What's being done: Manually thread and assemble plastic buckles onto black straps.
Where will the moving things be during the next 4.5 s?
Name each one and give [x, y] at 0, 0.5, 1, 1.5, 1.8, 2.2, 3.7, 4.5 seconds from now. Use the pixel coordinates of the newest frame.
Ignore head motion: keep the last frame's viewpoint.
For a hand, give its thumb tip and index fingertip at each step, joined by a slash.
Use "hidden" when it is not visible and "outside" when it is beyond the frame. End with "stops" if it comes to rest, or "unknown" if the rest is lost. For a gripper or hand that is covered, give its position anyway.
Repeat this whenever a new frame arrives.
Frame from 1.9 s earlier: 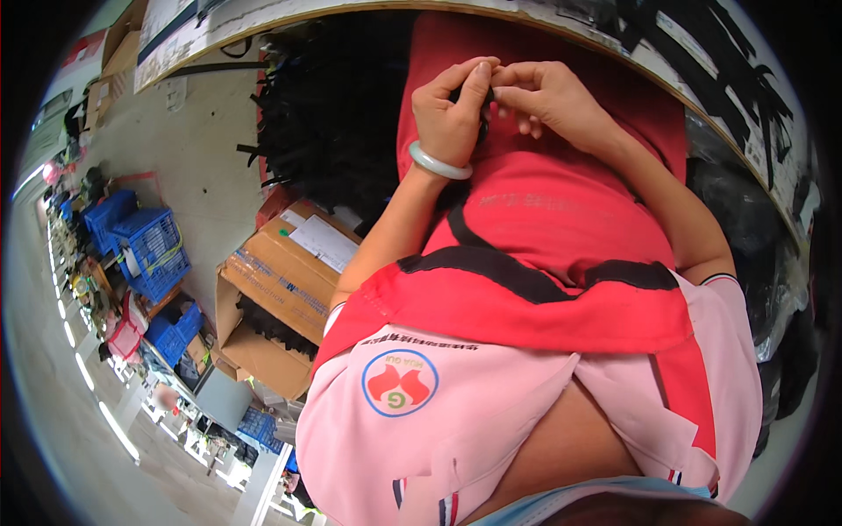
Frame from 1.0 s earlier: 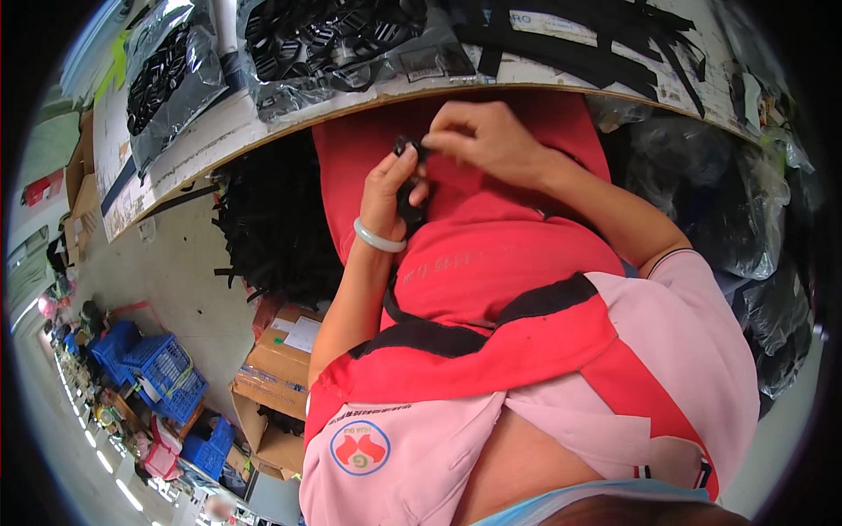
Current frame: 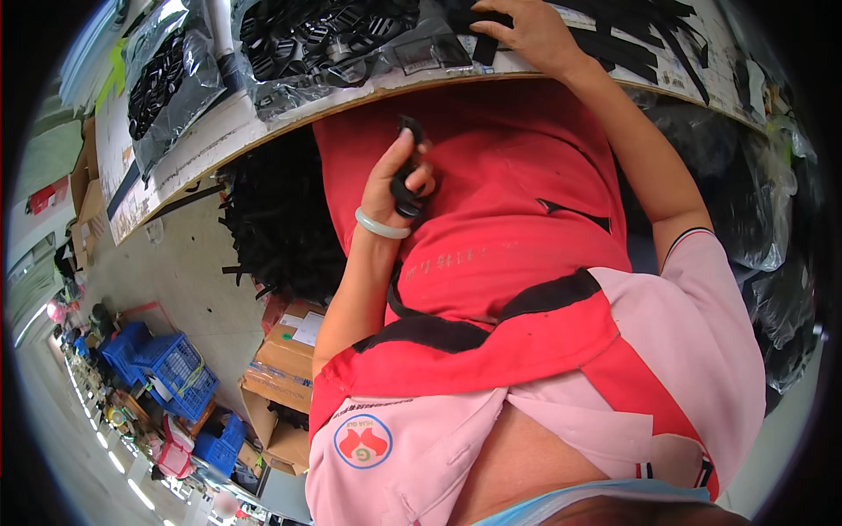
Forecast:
handful of black plastic buckles: [407, 197] [418, 183] [402, 154] [415, 175] [406, 168] [405, 172] [363, 182] [413, 177]
black plastic buckle: [410, 129] [428, 133] [427, 116] [431, 120] [412, 116] [411, 124] hidden hidden
black webbing strap: [489, 21] [483, 32] [487, 149] [487, 149] [441, 130] [435, 146] hidden hidden
black plastic buckle: hidden hidden hidden hidden hidden hidden [386, 163] [415, 136]
left hand: [399, 135]/[418, 144] [425, 141]/[429, 156] [427, 132]/[421, 124] [421, 132]/[423, 127] [409, 123]/[418, 121] [411, 130]/[407, 121] [349, 143]/[368, 144] [401, 144]/[420, 149]
right hand: [482, 24]/[486, 10] [520, 36]/[521, 21] [450, 117]/[456, 136] [439, 114]/[433, 122] [436, 126]/[446, 122] [426, 131]/[450, 144] [392, 161]/[400, 162] [485, 18]/[485, 6]

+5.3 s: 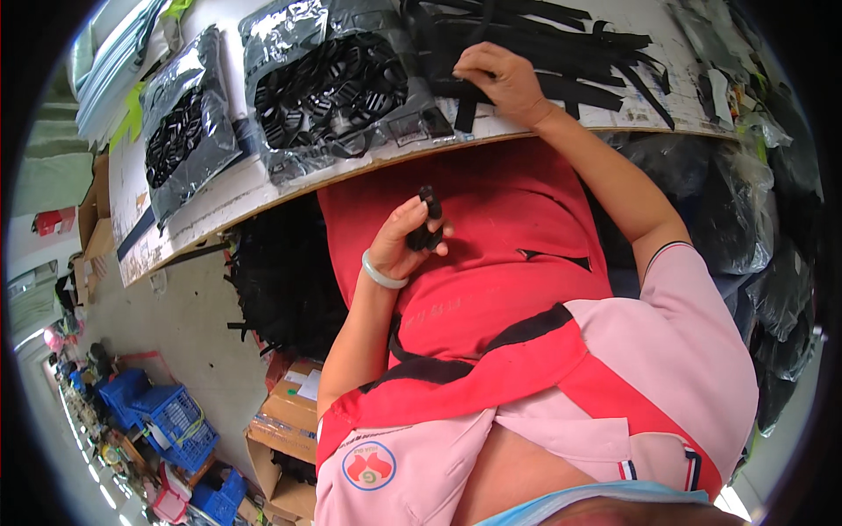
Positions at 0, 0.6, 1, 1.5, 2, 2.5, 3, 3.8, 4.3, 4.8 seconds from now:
handful of black plastic buckles: [422, 237] [418, 228] [412, 222] [395, 212] [403, 235] [379, 221] [382, 223] [379, 249] [377, 264] [387, 265]
black plastic buckle: [429, 201] [428, 184] [421, 181] [411, 177] [403, 194] [401, 190] [405, 188] hidden hidden hidden
black webbing strap: [460, 87] [486, 67] [450, 201] [462, 197] [456, 218] [427, 205] [434, 220] [336, 270] hidden hidden
black plastic buckle: hidden hidden hidden hidden hidden hidden hidden hidden [393, 215] [393, 232]
left hand: [419, 204]/[435, 207] [420, 193]/[427, 198] [413, 185]/[419, 181] [412, 194]/[406, 184] [397, 196]/[410, 190] [402, 199]/[400, 188] [406, 203]/[402, 193] [255, 314]/[244, 303] [401, 256]/[359, 206] [385, 235]/[397, 234]
right hand: [463, 75]/[463, 68] [473, 42]/[477, 34] [435, 181]/[433, 176] [425, 165]/[423, 171] [412, 192]/[411, 188] [428, 193]/[422, 181] [417, 188]/[411, 176] [375, 213]/[381, 219] [394, 237]/[402, 242] [426, 168]/[430, 167]

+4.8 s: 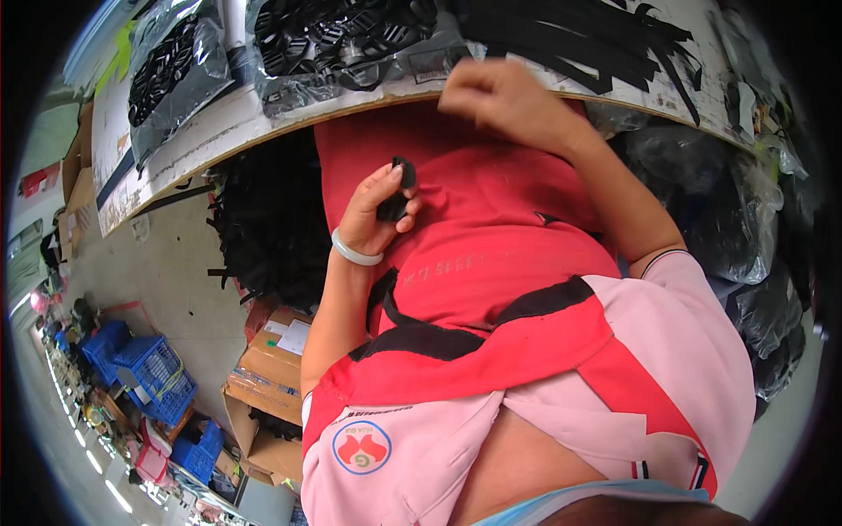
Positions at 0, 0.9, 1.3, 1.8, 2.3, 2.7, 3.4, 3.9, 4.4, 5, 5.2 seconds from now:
handful of black plastic buckles: [391, 208] [422, 185] [422, 183] [403, 165] [409, 180] [416, 182] [272, 270] [360, 201] [383, 188] hidden hidden
black plastic buckle: [403, 172] [428, 144] [432, 131] [428, 126] [421, 138] [429, 132] [276, 233] hidden hidden hidden hidden
black webbing strap: hidden [537, 48] [516, 83] [476, 150] [452, 157] [448, 158] [358, 199] hidden hidden hidden hidden
black plastic buckle: hidden hidden hidden hidden hidden hidden hidden [346, 167] [384, 157] [380, 149] [394, 143]
black webbing strap: hidden hidden hidden hidden hidden hidden hidden [507, 46] [484, 93] [448, 166] [448, 163]
left hand: [393, 174]/[406, 175] [425, 151]/[436, 153] [433, 142]/[441, 149] [432, 145]/[427, 137] [412, 135]/[425, 135] [424, 140]/[426, 131] [253, 237]/[254, 222] [353, 171]/[354, 166] [380, 159]/[379, 156] [397, 158]/[398, 153] [407, 163]/[408, 160]
right hand: [451, 106]/[454, 106] [505, 27]/[511, 22] outside [455, 124]/[456, 135] [436, 143]/[432, 132] [449, 152]/[470, 164] [468, 82]/[468, 77] [503, 36]/[507, 27] outside [417, 145]/[420, 150] [416, 142]/[419, 152]

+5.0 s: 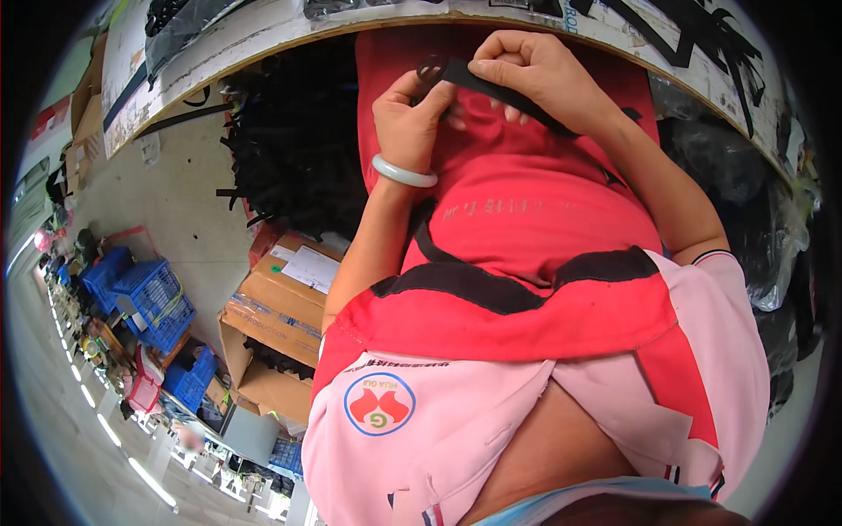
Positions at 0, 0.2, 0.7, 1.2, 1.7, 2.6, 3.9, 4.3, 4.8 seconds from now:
black plastic buckle: [432, 70] [447, 66] [464, 77] [463, 62] [471, 64] hidden hidden hidden hidden
black webbing strap: [510, 99] [509, 96] [510, 92] [484, 82] [485, 84] hidden hidden hidden hidden
black plastic buckle: hidden hidden hidden hidden hidden [298, 162] [442, 67] stops
black webbing strap: hidden hidden hidden hidden hidden outside [499, 96] [508, 101] [476, 87]
left hand: [449, 82]/[451, 77] [460, 90]/[461, 87] [467, 90]/[469, 80] [456, 67]/[459, 58] [459, 70]/[465, 62] [302, 171]/[292, 142] [450, 88]/[442, 80] [426, 74]/[445, 72] [437, 66]/[439, 59]
right hand: [480, 69]/[480, 76] [477, 67]/[477, 79] [481, 59]/[471, 66] [495, 79]/[507, 89] [488, 65]/[494, 78] outside [471, 66]/[461, 58] [468, 68]/[461, 73] [483, 71]/[501, 87]

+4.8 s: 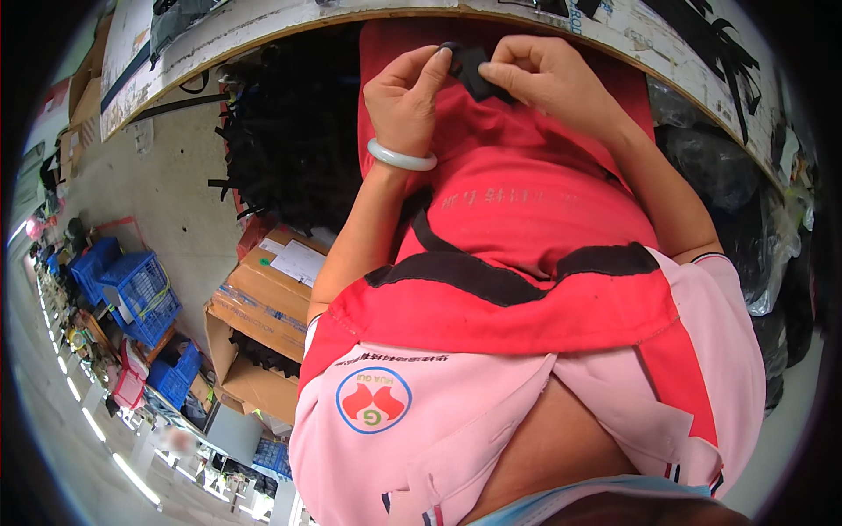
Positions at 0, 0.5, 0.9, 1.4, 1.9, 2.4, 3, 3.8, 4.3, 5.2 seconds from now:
black plastic buckle: [451, 55] [467, 62] [378, 119] hidden hidden hidden hidden hidden hidden hidden
black webbing strap: [482, 79] [486, 86] [436, 105] hidden hidden hidden hidden hidden hidden hidden
handful of black plastic buckles: hidden hidden hidden hidden outside outside [514, 1] [496, 44] [498, 68] [490, 85]
black plastic buckle: hidden hidden hidden hidden hidden hidden hidden outside [528, 24] [519, 43]
black webbing strap: hidden hidden hidden hidden outside outside outside outside outside [588, 43]
left hand: [444, 56]/[445, 50] [460, 70]/[460, 56] [364, 120]/[366, 105] [304, 80]/[293, 67] outside outside [536, 14]/[536, 21] outside [495, 19]/[523, 28] [508, 46]/[511, 56]
right hand: [491, 62]/[507, 80] [485, 64]/[499, 81] [483, 22]/[480, 34] [481, 87]/[482, 93] [485, 94]/[484, 94] [483, 91]/[482, 91] outside outside [558, 22]/[544, 22] [603, 58]/[596, 48]

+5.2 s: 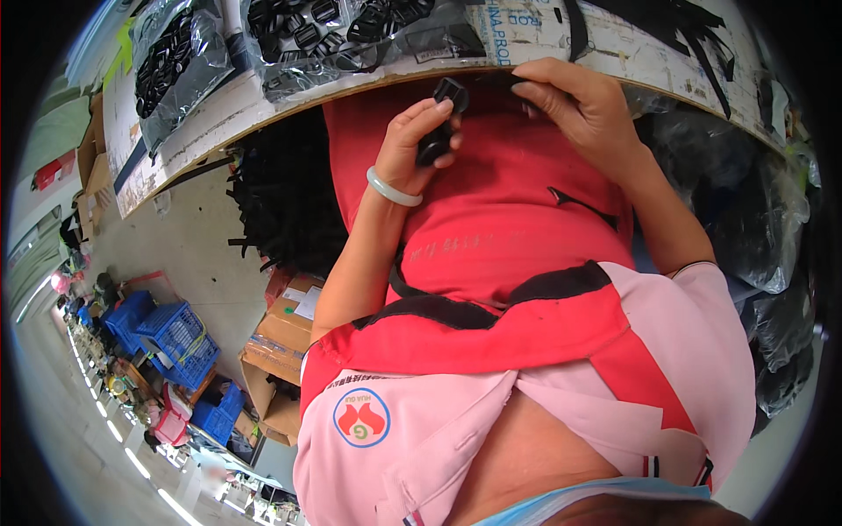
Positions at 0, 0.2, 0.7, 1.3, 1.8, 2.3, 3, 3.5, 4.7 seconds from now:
handful of black plastic buckles: [433, 145] [445, 146] [425, 121] [432, 144] [431, 157] [239, 276] [388, 185] [416, 184] [422, 123]
black plastic buckle: [451, 95] [464, 95] [458, 90] [450, 94] [459, 112] hidden hidden hidden hidden
black webbing strap: [507, 82] [510, 138] [509, 140] [472, 114] [469, 133] [321, 189] hidden hidden hidden
black plastic buckle: hidden hidden hidden hidden hidden hidden [401, 144] [438, 148] [449, 79]
black webbing strap: hidden hidden hidden hidden hidden hidden hidden outside [509, 141]
left hand: [441, 103]/[449, 109] [463, 111]/[466, 112] [453, 114]/[447, 105] [444, 100]/[449, 94] [452, 119]/[451, 106] [239, 246]/[233, 238] [371, 143]/[404, 139] [420, 140]/[446, 160] [452, 110]/[453, 96]
right hand: [524, 94]/[516, 83] [488, 112]/[489, 128] [480, 95]/[471, 98] [478, 116]/[481, 111] [473, 106]/[480, 127] [433, 125]/[437, 132] [411, 137]/[414, 146] [460, 138]/[439, 136] [470, 90]/[473, 110]

